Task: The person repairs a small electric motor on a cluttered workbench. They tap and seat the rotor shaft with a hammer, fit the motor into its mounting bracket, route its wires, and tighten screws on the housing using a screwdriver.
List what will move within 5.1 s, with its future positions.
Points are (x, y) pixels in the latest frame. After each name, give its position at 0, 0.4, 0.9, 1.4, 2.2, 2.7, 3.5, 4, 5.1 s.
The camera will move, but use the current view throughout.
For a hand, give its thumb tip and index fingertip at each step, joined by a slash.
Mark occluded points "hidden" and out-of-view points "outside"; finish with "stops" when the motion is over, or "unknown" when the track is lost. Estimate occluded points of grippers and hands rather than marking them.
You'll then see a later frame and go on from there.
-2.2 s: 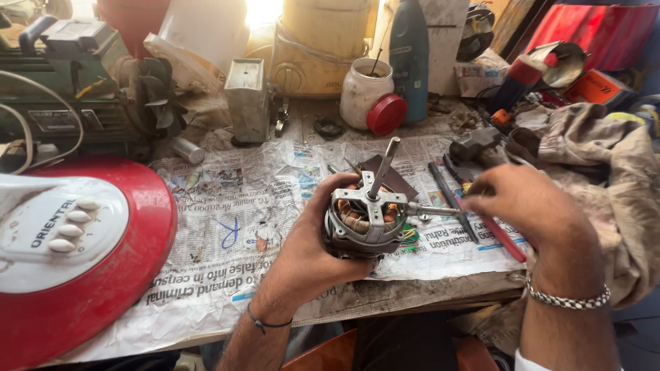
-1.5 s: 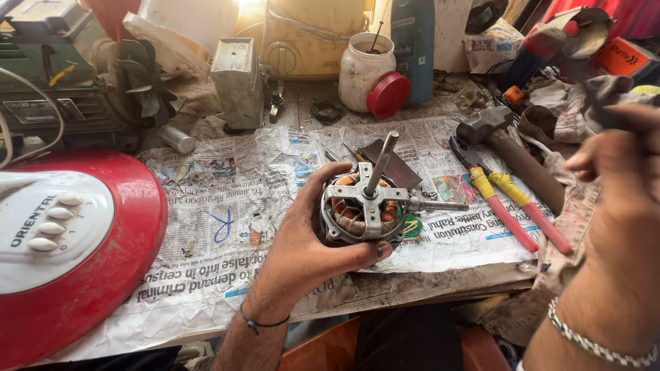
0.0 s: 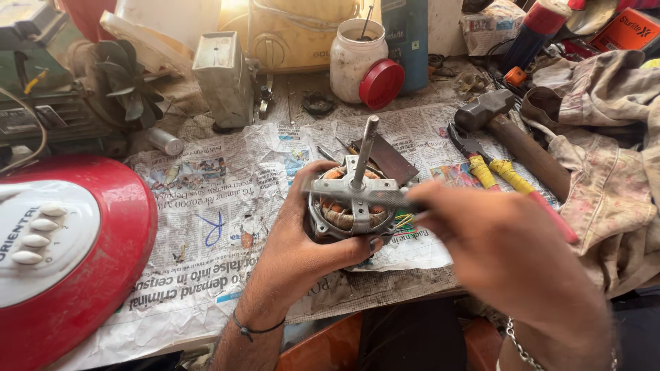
dark metal file: (366, 194) (367, 195) (404, 180) (556, 127) (372, 172) (403, 130) (593, 110) (327, 197) (470, 115)
right hand: (427, 213)/(417, 194) (426, 220)/(424, 204) (443, 207)/(437, 193) (533, 164)/(524, 173) (406, 205)/(405, 176) (426, 194)/(431, 158) (507, 221)/(531, 148) (379, 248)/(364, 196) (496, 147)/(490, 114)

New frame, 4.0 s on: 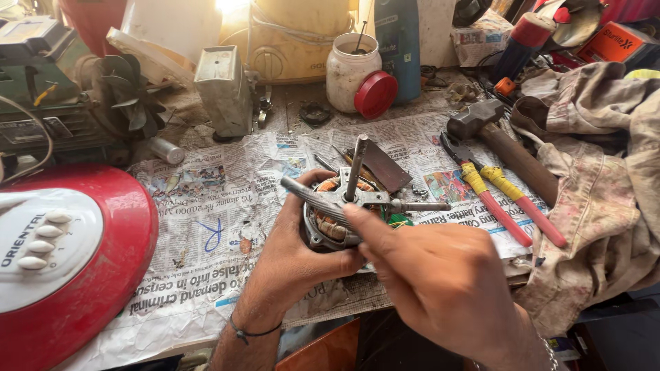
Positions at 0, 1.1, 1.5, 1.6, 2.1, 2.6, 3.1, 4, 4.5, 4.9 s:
small electric fan motor: (344, 211) (350, 211) (355, 215) (360, 212) (371, 220) (369, 225) (368, 225) (374, 226) (377, 227) (378, 230)
dark metal file: (322, 203) (459, 124) (399, 161) stops
left hand: (365, 257)/(334, 178) (372, 250)/(339, 177) (391, 251)/(347, 177) (398, 248)/(344, 178) (413, 252)/(348, 179) (407, 253)/(346, 181) (404, 260)/(351, 182) (409, 262)/(352, 186) (412, 262)/(354, 186) (422, 268)/(370, 185)
right hand: (373, 252)/(357, 201) (487, 154)/(480, 122) (450, 166)/(438, 141) (423, 191)/(408, 147) (396, 191)/(389, 177) (395, 194)/(385, 181) (390, 203)/(381, 186) (400, 205)/(399, 184) (410, 192)/(418, 180) (419, 208)/(410, 199)

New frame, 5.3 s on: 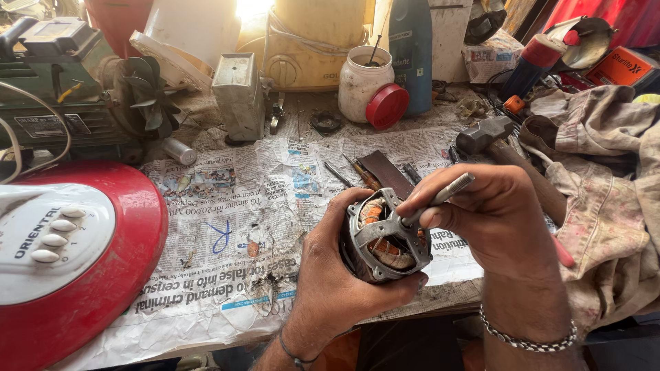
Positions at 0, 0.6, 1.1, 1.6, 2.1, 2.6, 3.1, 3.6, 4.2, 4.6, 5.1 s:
small electric fan motor: (386, 238) (386, 241) (384, 239) (378, 240) (373, 238) (376, 239) (376, 239) (378, 238) (378, 238) (378, 235) (348, 219)
left hand: (419, 282)/(378, 195) (422, 279)/(378, 194) (421, 277)/(374, 194) (415, 273)/(367, 194) (411, 271)/(364, 195) (412, 275)/(364, 197) (411, 273)/(363, 192) (413, 274)/(364, 195) (413, 272)/(366, 193) (412, 273)/(366, 193) (385, 239)/(335, 189)
right hand: (424, 221)/(419, 201) (424, 213)/(426, 193) (427, 222)/(416, 200) (412, 224)/(397, 195) (406, 220)/(396, 198) (401, 215)/(395, 202) (404, 213)/(407, 199) (407, 208)/(413, 199) (409, 220)/(395, 200) (430, 213)/(413, 167) (388, 280)/(364, 182)

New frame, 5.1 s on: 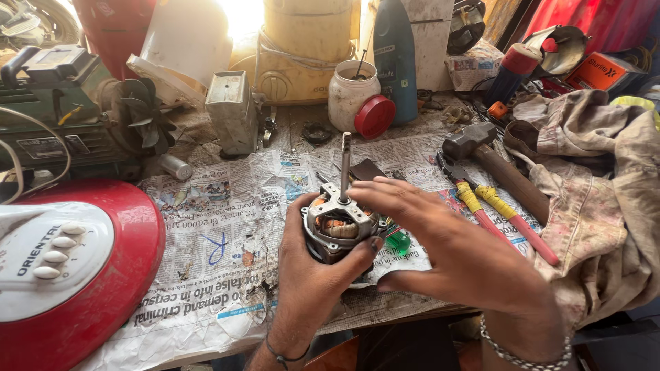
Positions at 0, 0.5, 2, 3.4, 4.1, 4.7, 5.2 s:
small electric fan motor: (340, 227) (342, 221) (405, 279) (302, 235) stops
long metal screw: hidden hidden hidden hidden hidden (333, 260) (320, 251)
left hand: (376, 245)/(327, 197) (361, 257)/(325, 195) (396, 310)/(399, 225) (319, 237)/(266, 215) (301, 246)/(271, 219) (298, 254)/(279, 232) (302, 250)/(281, 235)
right hand: (380, 285)/(353, 190) (355, 266)/(343, 188) (455, 243)/(434, 221) (418, 226)/(395, 214) (406, 213)/(406, 206) (371, 282)/(356, 266) (353, 275)/(337, 257)

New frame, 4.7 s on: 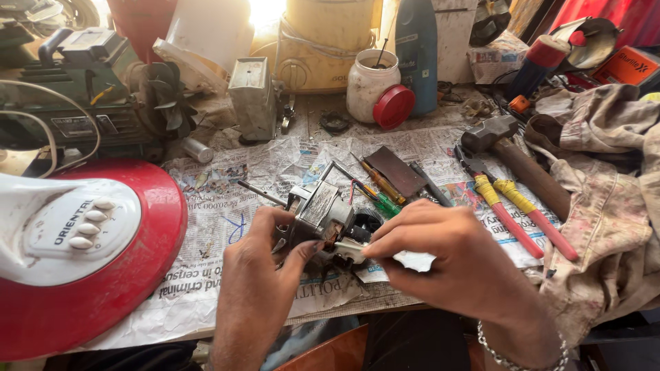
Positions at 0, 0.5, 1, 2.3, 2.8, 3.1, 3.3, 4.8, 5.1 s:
orange-handled screwdriver: (381, 181) (381, 181) (381, 181) (381, 181) (381, 181) (381, 181) (381, 181) (372, 185) (402, 178)
long metal screw: (349, 246) (336, 238) (333, 235) (329, 238) (325, 231) (326, 233) (325, 233) hidden hidden
left hand: (314, 239)/(295, 218) (318, 235)/(297, 220) (317, 236)/(298, 223) (318, 237)/(299, 220) (334, 254)/(295, 216) (349, 258)/(295, 219) (350, 244)/(292, 216) (333, 247)/(290, 216) (340, 251)/(297, 221)
right hand: (385, 269)/(372, 253) (367, 262)/(352, 243) (362, 260)/(351, 243) (344, 247)/(355, 236) (333, 243)/(338, 234) (334, 249)/(341, 238) (336, 244)/(340, 233) (391, 200)/(390, 184) (423, 186)/(423, 170)

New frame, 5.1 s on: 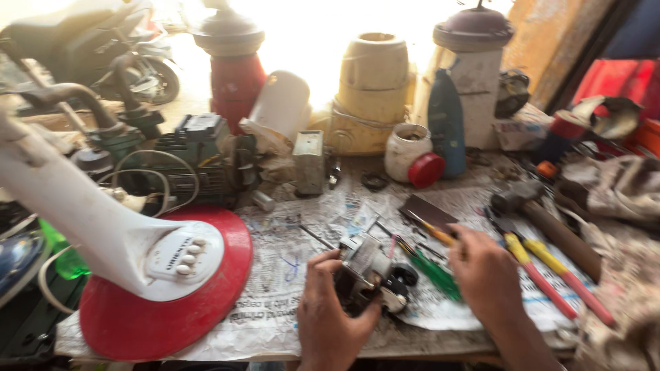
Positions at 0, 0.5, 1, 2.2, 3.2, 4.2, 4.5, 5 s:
orange-handled screwdriver: (435, 232) (430, 308) (425, 320) (414, 318) (415, 314) (415, 318) (402, 310) (417, 322)
left hand: (377, 296)/(341, 265) (392, 292)/(343, 261) (378, 286)/(341, 262) (376, 289)/(341, 262) (379, 290)/(342, 264) (372, 289)/(338, 262) (368, 293)/(338, 262) (376, 289)/(337, 252)
right hand: (456, 240)/(456, 225) (439, 322)/(447, 292) (427, 325)/(435, 309) (418, 328)/(422, 311) (418, 321)/(422, 301) (412, 319)/(421, 302) (414, 320)/(423, 303) (408, 322)/(419, 303)

